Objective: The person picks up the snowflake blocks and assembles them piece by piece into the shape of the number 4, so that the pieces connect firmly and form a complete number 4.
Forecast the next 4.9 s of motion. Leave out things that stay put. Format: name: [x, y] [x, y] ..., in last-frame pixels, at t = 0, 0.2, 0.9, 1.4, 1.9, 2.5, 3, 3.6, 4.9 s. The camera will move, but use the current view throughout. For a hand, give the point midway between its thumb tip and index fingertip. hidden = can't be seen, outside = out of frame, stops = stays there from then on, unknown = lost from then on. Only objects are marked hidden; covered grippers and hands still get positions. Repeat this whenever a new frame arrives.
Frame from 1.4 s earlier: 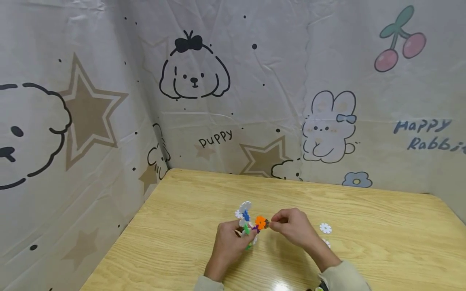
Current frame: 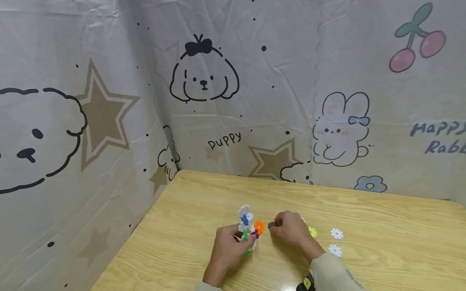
multicolored snowflake block assembly: [250, 237] [249, 237] [251, 237] [255, 236] [261, 238] [267, 240] [269, 241] [270, 244] [268, 245]
brown snowflake block: [272, 226] [272, 226] [275, 227] [281, 224] [284, 223] [284, 224] [284, 226] [283, 229] [280, 230]
left hand: [254, 234] [253, 234] [254, 234] [259, 234] [264, 237] [270, 240] [271, 241] [271, 243] [273, 231]
right hand: [271, 226] [271, 226] [275, 228] [282, 224] [285, 221] [284, 221] [283, 224] [284, 228] [282, 228]

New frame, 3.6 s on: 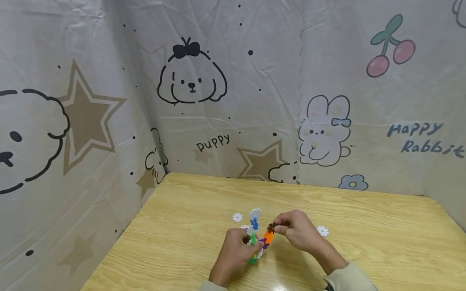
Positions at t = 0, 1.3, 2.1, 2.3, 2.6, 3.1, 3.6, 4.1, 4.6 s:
multicolored snowflake block assembly: [258, 243] [256, 245] [247, 244] [242, 243] [234, 242] [224, 242] [219, 242] stops
brown snowflake block: [272, 228] [268, 229] [258, 230] [254, 228] [246, 225] [235, 224] [230, 224] stops
left hand: [260, 242] [261, 230] [256, 229] [251, 228] [243, 225] [231, 225] [225, 226] stops
right hand: [272, 227] [270, 227] [259, 227] [257, 226] [256, 224] [249, 224] [246, 224] [244, 229] [245, 230]

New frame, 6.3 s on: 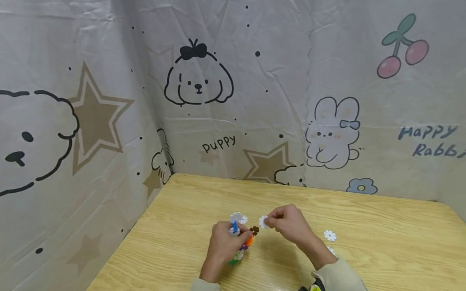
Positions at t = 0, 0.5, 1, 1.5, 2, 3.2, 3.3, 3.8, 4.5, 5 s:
multicolored snowflake block assembly: [242, 247] [245, 246] [245, 243] [245, 243] [235, 244] [224, 244] [223, 244] [219, 245] [216, 246] [219, 244]
brown snowflake block: [254, 230] [256, 232] [256, 232] [255, 232] [245, 231] [234, 227] [233, 227] [229, 228] [225, 229] [230, 228]
white snowflake block: [264, 222] [262, 224] [261, 226] [259, 227] [250, 224] [238, 220] [237, 219] [233, 221] [229, 221] [233, 220]
left hand: [250, 231] [252, 233] [253, 233] [252, 233] [243, 229] [232, 226] [232, 226] [227, 228] [223, 228] [228, 227]
right hand: [264, 219] [262, 220] [262, 223] [260, 225] [255, 218] [249, 216] [250, 216] [243, 217] [243, 221] [248, 219]

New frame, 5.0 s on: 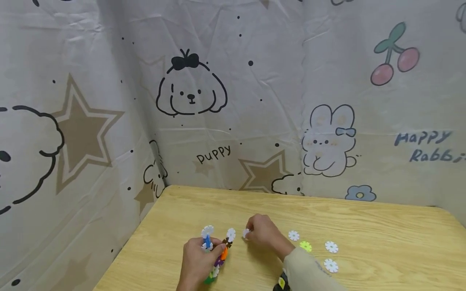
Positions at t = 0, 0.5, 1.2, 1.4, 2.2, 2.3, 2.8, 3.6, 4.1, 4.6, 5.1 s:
multicolored snowflake block assembly: [217, 261] [227, 262] [243, 264] [246, 266] [253, 270] [254, 270] [256, 269] [255, 267] [257, 266] [255, 264] [252, 261]
brown snowflake block: [227, 242] [239, 244] [256, 248] [260, 250] [266, 255] [266, 255] [268, 254] [267, 254] [269, 253] [267, 249] [263, 246]
white snowflake block: [231, 234] [242, 236] [260, 241] [265, 243] [272, 248] [273, 248] [275, 248] [274, 249] [276, 247] [272, 242] [268, 238]
white snowflake block: [246, 234] [264, 232] [276, 231] [279, 233] [281, 240] [281, 240] [284, 241] [282, 242] [283, 242] [282, 235] [275, 230]
left hand: [225, 241] [237, 243] [253, 246] [258, 248] [264, 253] [265, 253] [266, 253] [264, 252] [267, 250] [265, 246] [261, 243]
right hand: [246, 232] [263, 231] [275, 228] [277, 230] [280, 237] [282, 238] [283, 238] [282, 240] [282, 238] [285, 233] [296, 233]

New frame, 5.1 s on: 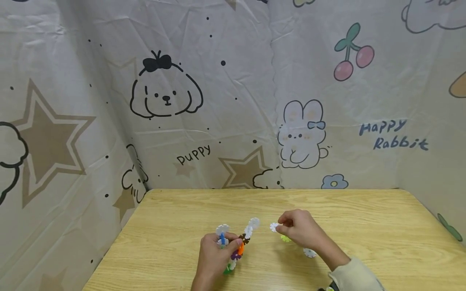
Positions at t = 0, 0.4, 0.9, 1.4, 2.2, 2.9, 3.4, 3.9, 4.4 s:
yellow-green snowflake block: [285, 238] [285, 238] [285, 236] [285, 236] [280, 233] [267, 233] [259, 235] [254, 237] [252, 236]
right hand: [275, 224] [280, 228] [283, 235] [284, 235] [280, 235] [265, 234] [257, 236] [252, 239] [252, 237]

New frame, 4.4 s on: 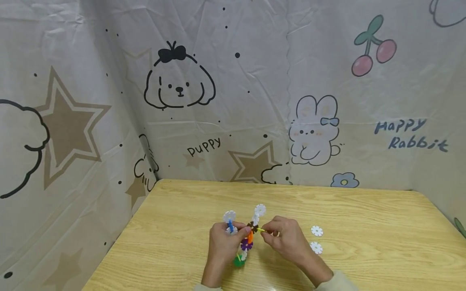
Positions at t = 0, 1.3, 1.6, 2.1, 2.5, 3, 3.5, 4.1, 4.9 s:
right hand: [260, 231] [261, 235] [261, 236] [269, 233] [280, 232] [296, 233] [308, 237] [313, 246] [313, 244]

